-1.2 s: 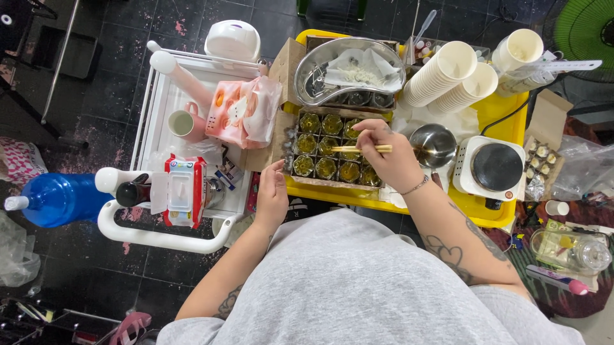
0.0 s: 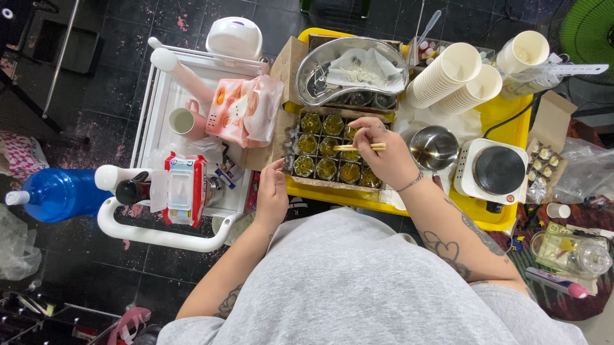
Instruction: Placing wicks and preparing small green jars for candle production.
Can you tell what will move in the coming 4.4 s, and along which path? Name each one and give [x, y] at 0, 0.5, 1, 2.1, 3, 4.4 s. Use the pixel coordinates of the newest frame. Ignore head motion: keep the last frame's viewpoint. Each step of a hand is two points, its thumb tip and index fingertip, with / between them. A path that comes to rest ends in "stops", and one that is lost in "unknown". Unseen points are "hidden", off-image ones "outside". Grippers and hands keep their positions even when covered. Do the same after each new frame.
pair of wooden chopsticks: [360, 147] [384, 134] [369, 132] [363, 131] [412, 142] [386, 142]
right hand: [359, 139]/[354, 130] [393, 121]/[390, 111] [370, 124]/[368, 113] [362, 122]/[360, 115] [424, 132]/[424, 123] [388, 133]/[386, 126]

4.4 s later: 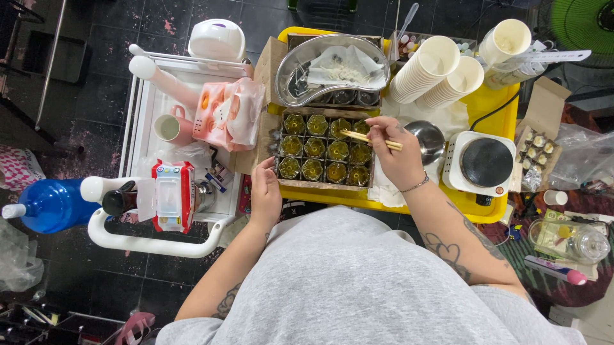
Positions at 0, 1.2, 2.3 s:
pair of wooden chopsticks: [371, 140] [379, 166] [443, 188]
right hand: [373, 131]/[370, 124] [386, 158]/[383, 149] [473, 194]/[450, 186]

